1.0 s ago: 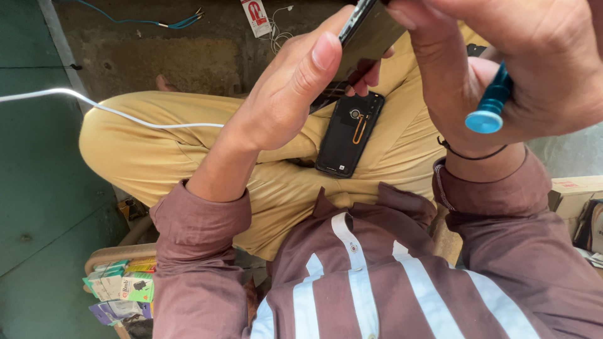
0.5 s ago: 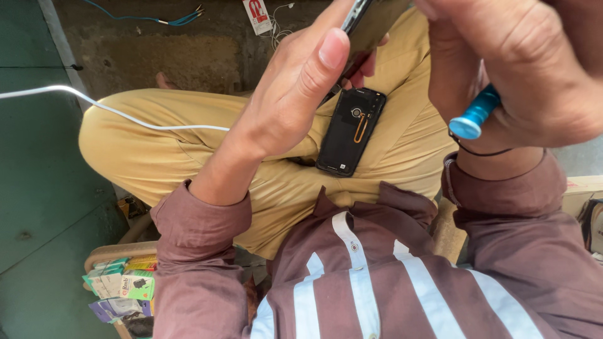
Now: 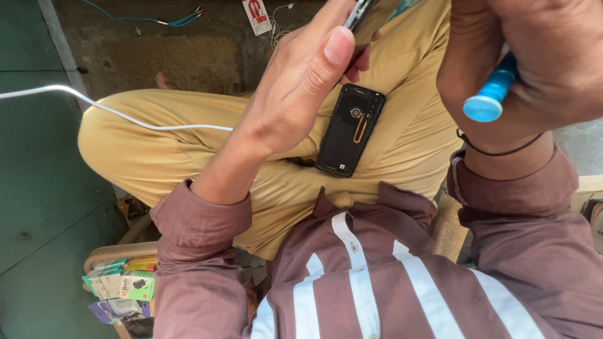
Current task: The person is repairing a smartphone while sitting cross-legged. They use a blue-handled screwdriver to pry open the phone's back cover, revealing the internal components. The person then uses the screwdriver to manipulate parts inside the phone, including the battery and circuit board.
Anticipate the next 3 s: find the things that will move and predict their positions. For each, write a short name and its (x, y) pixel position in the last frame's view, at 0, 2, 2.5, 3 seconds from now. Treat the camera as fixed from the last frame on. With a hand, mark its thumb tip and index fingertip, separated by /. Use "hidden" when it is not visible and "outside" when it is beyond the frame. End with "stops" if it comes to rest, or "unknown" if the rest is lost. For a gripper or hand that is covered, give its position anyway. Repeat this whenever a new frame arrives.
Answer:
left hand: (329, 48)/outside (326, 36)/(364, 42) (329, 36)/(352, 32) (342, 36)/(353, 30)

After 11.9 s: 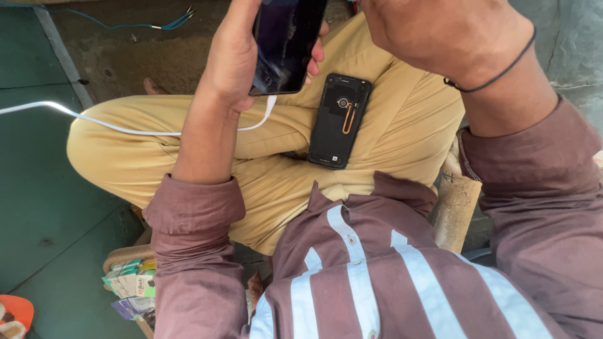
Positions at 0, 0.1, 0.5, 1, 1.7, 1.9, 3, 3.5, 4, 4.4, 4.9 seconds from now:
black smartphone with open back: (287, 33) (286, 32) (280, 26) (264, 17) (235, 15) (228, 14) outside outside outside outside outside
blue-handled screwdriver: hidden (352, 2) (355, 20) (356, 67) (397, 141) (457, 157) (601, 46) outside (564, 139) (519, 74) (474, 11)
cracked clear screen protector: (287, 33) (286, 32) (284, 21) (290, 24) (321, 70) (354, 87) outside (449, 280) hidden hidden hidden
white charging cable: (132, 132) (132, 132) (130, 130) (130, 130) (127, 130) (126, 126) (103, 126) (69, 121) (69, 127) (81, 127) (90, 125)
left hand: outside/(317, 26) outside/(314, 22) outside/(307, 13) outside outside outside outside outside outside outside outside

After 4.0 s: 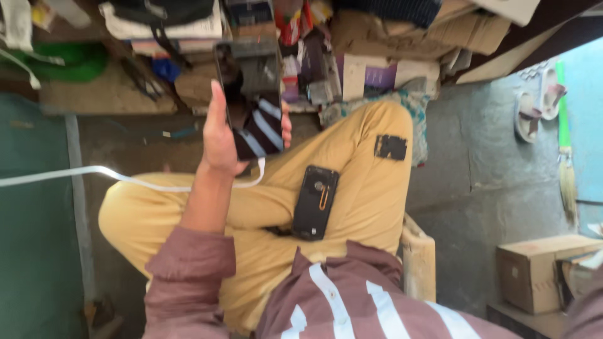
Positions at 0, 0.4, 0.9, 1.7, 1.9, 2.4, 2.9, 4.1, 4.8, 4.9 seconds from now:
black smartphone with open back: (250, 97) (247, 93) (254, 97) (267, 117) (273, 120) (271, 131) (275, 131) (288, 130) stops
blue-handled screwdriver: (444, 182) (418, 153) (392, 125) (373, 137) (377, 122) (343, 112) (346, 110) hidden hidden hidden
white charging cable: (139, 183) (149, 182) (156, 181) (167, 187) (173, 190) (176, 188) (174, 187) (175, 182) (180, 176) (180, 177)
left hand: (208, 82)/(281, 103) (206, 81)/(282, 103) (214, 84)/(290, 110) (222, 94)/(294, 118) (228, 95)/(297, 120) (228, 104)/(294, 136) (233, 104)/(299, 127) (255, 98)/(303, 128) (252, 97)/(303, 123) (252, 97)/(303, 122)
right hand: (454, 175)/(438, 170) outside/(557, 30) (411, 94)/(374, 108) (408, 106)/(366, 126) (357, 107)/(346, 121) (309, 122)/(305, 120) (317, 123)/(315, 122) (324, 116)/(326, 129) stops

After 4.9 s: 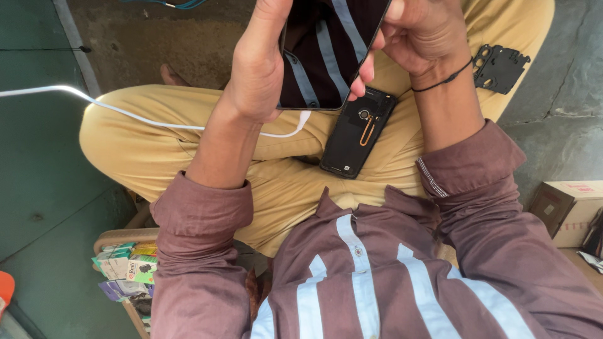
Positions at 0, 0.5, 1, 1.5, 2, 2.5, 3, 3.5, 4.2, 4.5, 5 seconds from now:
black smartphone with open back: (330, 36) (331, 36) (330, 36) (330, 35) (330, 35) (331, 36) (331, 35) (331, 34) (326, 29) (298, 23) (290, 10)
blue-handled screwdriver: hidden hidden hidden hidden hidden hidden hidden hidden hidden (406, 9) outside
white charging cable: (151, 122) (151, 123) (153, 123) (151, 123) (152, 123) (153, 124) (150, 124) (151, 125) (151, 122) (140, 107) (110, 91)
left hand: outside/(362, 26) outside/(362, 27) outside/(363, 27) outside/(364, 24) outside/(364, 24) outside/(366, 26) outside/(367, 24) outside/(364, 31) outside/(359, 16) outside/(332, 8) (331, 24)/outside
right hand: (396, 8)/(387, 31) (398, 9)/(388, 32) (396, 9)/(388, 36) (396, 8)/(389, 33) (398, 9)/(392, 35) (399, 10)/(390, 34) (399, 9)/(390, 35) (398, 6)/(389, 33) outside/(389, 29) outside/(384, 13) outside/(390, 17)

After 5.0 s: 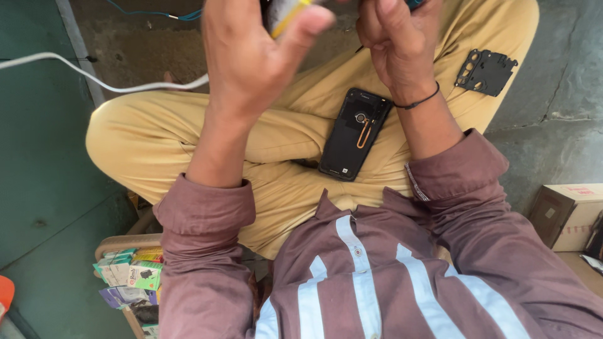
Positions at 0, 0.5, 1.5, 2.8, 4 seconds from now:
black smartphone with open back: (285, 13) (316, 18) (307, 17) (306, 11) (326, 18)
blue-handled screwdriver: (413, 4) (430, 12) (437, 20) (433, 15) (417, 12)
left hand: (325, 26)/outside (349, 37)/outside (343, 34)/outside (330, 39)/outside (331, 32)/outside
right hand: outside/(382, 20) outside/(395, 1) outside/(396, 27) outside/(412, 5) (377, 1)/(389, 17)

